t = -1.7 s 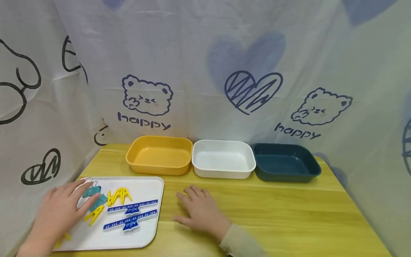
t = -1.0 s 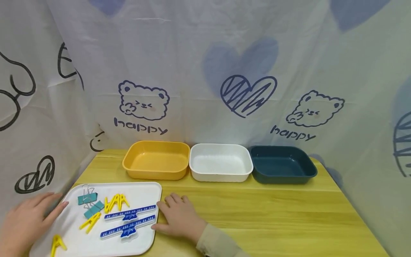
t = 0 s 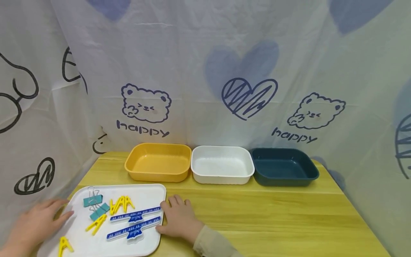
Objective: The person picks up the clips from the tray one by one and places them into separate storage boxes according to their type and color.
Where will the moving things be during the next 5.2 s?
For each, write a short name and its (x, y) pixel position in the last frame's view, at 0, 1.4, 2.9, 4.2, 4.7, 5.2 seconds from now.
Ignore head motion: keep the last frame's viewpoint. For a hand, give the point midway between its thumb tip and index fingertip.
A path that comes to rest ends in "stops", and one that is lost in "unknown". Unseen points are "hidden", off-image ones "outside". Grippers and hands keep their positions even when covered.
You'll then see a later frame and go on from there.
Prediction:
white rectangular tray: (107, 221) (132, 224) (187, 225) (222, 222) stops
left hand: (78, 202) (94, 210) (145, 210) (175, 205) (177, 206) (178, 200)
right hand: (160, 213) (185, 213) (232, 219) (262, 220) (264, 221) (265, 218)

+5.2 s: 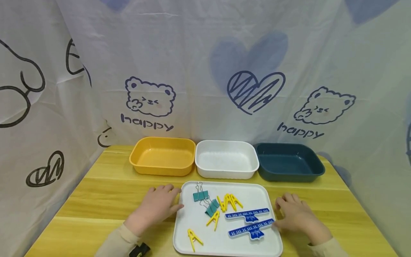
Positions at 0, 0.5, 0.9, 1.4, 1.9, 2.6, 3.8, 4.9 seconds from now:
yellow clothespin: (236, 201) (236, 201) (236, 201) (236, 201) (236, 201) (236, 201) (237, 199) (232, 187)
left hand: (182, 194) (174, 174) (161, 155) (150, 145) (149, 148) (152, 153) unknown
right hand: (269, 214) (265, 202) (255, 193) (244, 186) (238, 189) (235, 196) (235, 197) (230, 185)

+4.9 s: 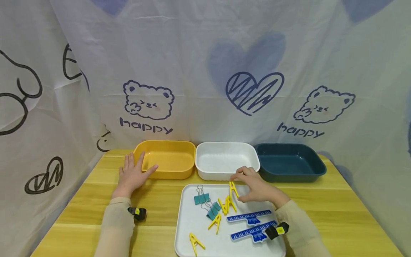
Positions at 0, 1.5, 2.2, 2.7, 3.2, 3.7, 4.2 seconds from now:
yellow clothespin: (232, 188) (194, 168) (185, 158) (179, 156) (176, 158) (175, 163) (177, 164)
right hand: (230, 187) (194, 168) (186, 159) (181, 157) (178, 158) (177, 161) (178, 163)

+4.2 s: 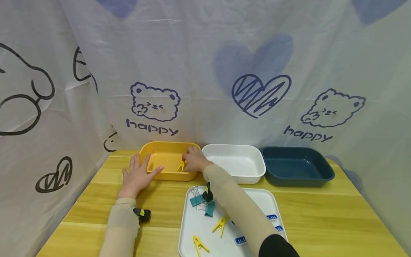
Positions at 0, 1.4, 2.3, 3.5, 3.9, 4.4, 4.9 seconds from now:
right hand: (183, 164) (181, 164) (187, 164) (203, 180) (212, 185) (225, 193) (230, 198)

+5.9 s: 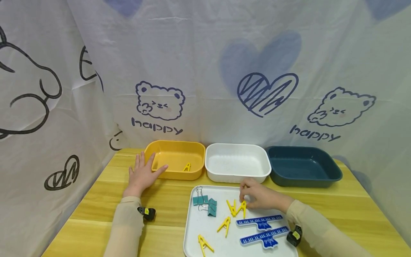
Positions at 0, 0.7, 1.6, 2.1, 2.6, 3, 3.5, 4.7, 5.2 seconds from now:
yellow clothespin: (243, 208) (244, 206) (236, 198) (226, 191) (215, 181) (207, 173) (196, 165) (180, 163) (178, 164)
right hand: (240, 201) (241, 200) (236, 192) (227, 185) (217, 178) (209, 170) (200, 164) (184, 162) (183, 162)

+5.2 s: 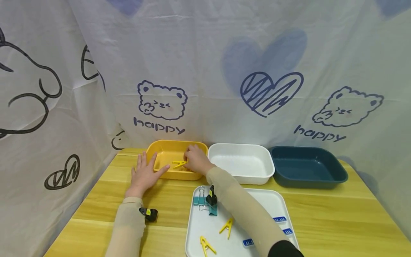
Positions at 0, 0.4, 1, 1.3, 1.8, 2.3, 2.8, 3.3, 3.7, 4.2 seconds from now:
right hand: (185, 162) (186, 164) (185, 165) (184, 163) (185, 163) (192, 162) (198, 163) (205, 169) (210, 177) (218, 188)

